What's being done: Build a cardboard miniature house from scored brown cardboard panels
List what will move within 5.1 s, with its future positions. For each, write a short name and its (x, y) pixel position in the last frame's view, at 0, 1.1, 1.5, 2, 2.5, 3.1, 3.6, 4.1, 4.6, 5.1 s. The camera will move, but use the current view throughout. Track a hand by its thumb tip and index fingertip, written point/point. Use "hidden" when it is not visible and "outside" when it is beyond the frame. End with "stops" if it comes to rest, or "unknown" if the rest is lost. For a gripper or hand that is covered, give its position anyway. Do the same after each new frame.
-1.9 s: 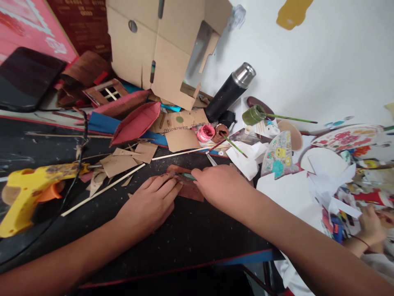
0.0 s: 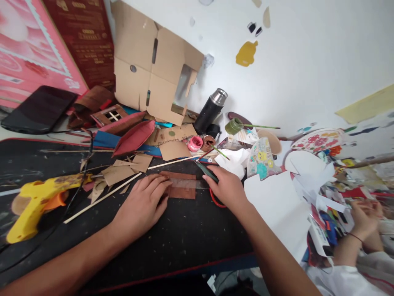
brown scored cardboard panel: (179, 186) (177, 187) (176, 187) (163, 189) (185, 160) (187, 163) (190, 166) stops
green craft knife: (207, 171) (218, 172) stops
steel ruler: (185, 183) (181, 178) (180, 177) (181, 173) (174, 182) (174, 182) hidden hidden hidden hidden
left hand: (166, 194)/(173, 183) (168, 190)/(169, 170) (164, 194)/(170, 168) (150, 194)/(155, 159) (173, 169)/(169, 137) (179, 171)/(173, 156) (180, 175)/(177, 163) (179, 173)/(177, 163) (182, 175)/(178, 165) (184, 182)/(181, 176)
right hand: (206, 175)/(206, 167) (200, 181)/(200, 176) (197, 181)/(199, 174) (199, 178)/(199, 172) (203, 170)/(199, 180) (189, 167)/(186, 183) (191, 170)/(191, 191) (188, 171)/(189, 191) (186, 173)/(187, 194) (191, 173)/(192, 188)

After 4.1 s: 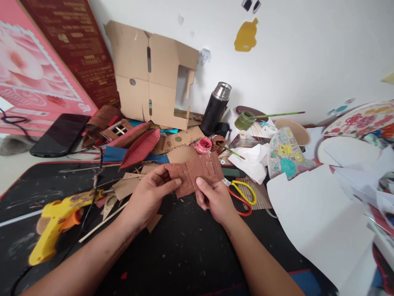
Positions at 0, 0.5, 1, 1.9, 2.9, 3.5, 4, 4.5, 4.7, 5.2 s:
left hand: (186, 180)/(184, 169) (189, 183)/(185, 171) (192, 190)/(189, 183) (192, 190)/(189, 178) (194, 193)/(192, 185) (198, 196)/(195, 187) (194, 197)/(193, 189) (194, 199)/(193, 192) (193, 199)/(193, 193) (194, 194)/(194, 189)
right hand: (197, 177)/(202, 200) (194, 180)/(199, 203) (199, 179)/(204, 196) (192, 186)/(199, 204) stops

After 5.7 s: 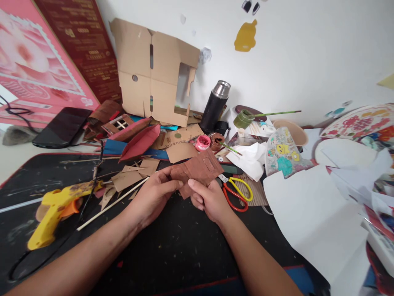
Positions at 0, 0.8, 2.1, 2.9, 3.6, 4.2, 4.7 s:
brown scored cardboard panel: (196, 172) (195, 173) (189, 165) (189, 169) (196, 170) stops
left hand: (189, 184)/(189, 179) (191, 186)/(190, 169) (186, 172)/(185, 165) (189, 185)/(187, 170) (191, 185)/(190, 169) (191, 187)/(188, 183) (192, 185)/(189, 181)
right hand: (188, 180)/(189, 183) (188, 179)/(189, 186) (184, 182)/(186, 183) (190, 177)/(190, 184) (189, 177)/(197, 196) (189, 178)/(195, 190) (190, 177)/(195, 194)

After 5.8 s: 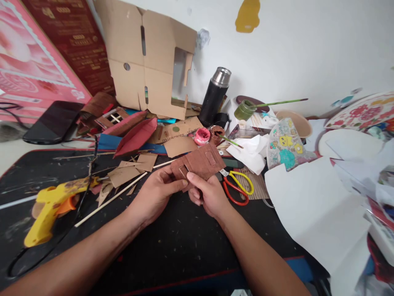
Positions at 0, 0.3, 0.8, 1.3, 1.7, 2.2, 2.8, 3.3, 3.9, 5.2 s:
brown scored cardboard panel: (197, 165) (197, 165) (197, 165) (196, 165) (181, 159) (184, 164) stops
left hand: (194, 182)/(188, 180) (195, 182)/(189, 180) (197, 184)/(189, 183) (189, 173)/(186, 174) (172, 164)/(168, 161) (177, 169)/(173, 167) (178, 170)/(172, 171) (177, 170)/(175, 167) (177, 168)/(173, 167) (176, 168)/(172, 168)
right hand: (187, 173)/(192, 184) (188, 173)/(191, 184) (187, 173)/(192, 184) (186, 174)/(192, 190) (215, 156)/(213, 172) (205, 161)/(206, 171) (204, 161)/(205, 171) (203, 161)/(203, 171) (201, 163)/(200, 170) (202, 162)/(200, 169)

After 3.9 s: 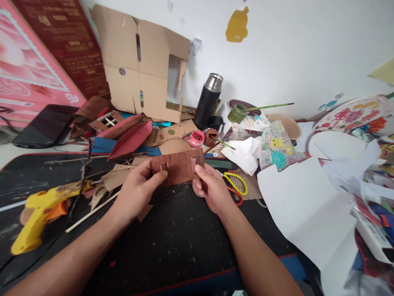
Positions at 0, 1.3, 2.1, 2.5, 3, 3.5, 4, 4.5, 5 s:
brown scored cardboard panel: (178, 168) (179, 167) (186, 164) (178, 150) (184, 154) (186, 158) stops
left hand: (171, 170)/(167, 169) (170, 169)/(166, 170) (176, 168)/(178, 169) (171, 162)/(172, 162) (182, 172)/(181, 166) (186, 178)/(186, 170) (183, 176)/(183, 172) (184, 177)/(181, 175) (183, 177)/(179, 174)
right hand: (195, 165)/(194, 171) (196, 164)/(194, 171) (187, 171)/(193, 180) (196, 165)/(197, 171) (188, 174)/(189, 171) (185, 175)/(187, 172) (183, 177)/(185, 173) (184, 176)/(184, 177) (190, 173)/(192, 175)

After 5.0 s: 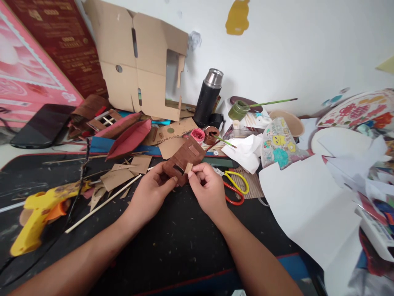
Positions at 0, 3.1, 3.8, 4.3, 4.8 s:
brown scored cardboard panel: (185, 160) hidden hidden hidden outside
yellow hot glue gun: (42, 206) (42, 206) (35, 211) (13, 186) (126, 179)
small rectangular cardboard cutout: (188, 168) (134, 192) (134, 192) (134, 192) hidden

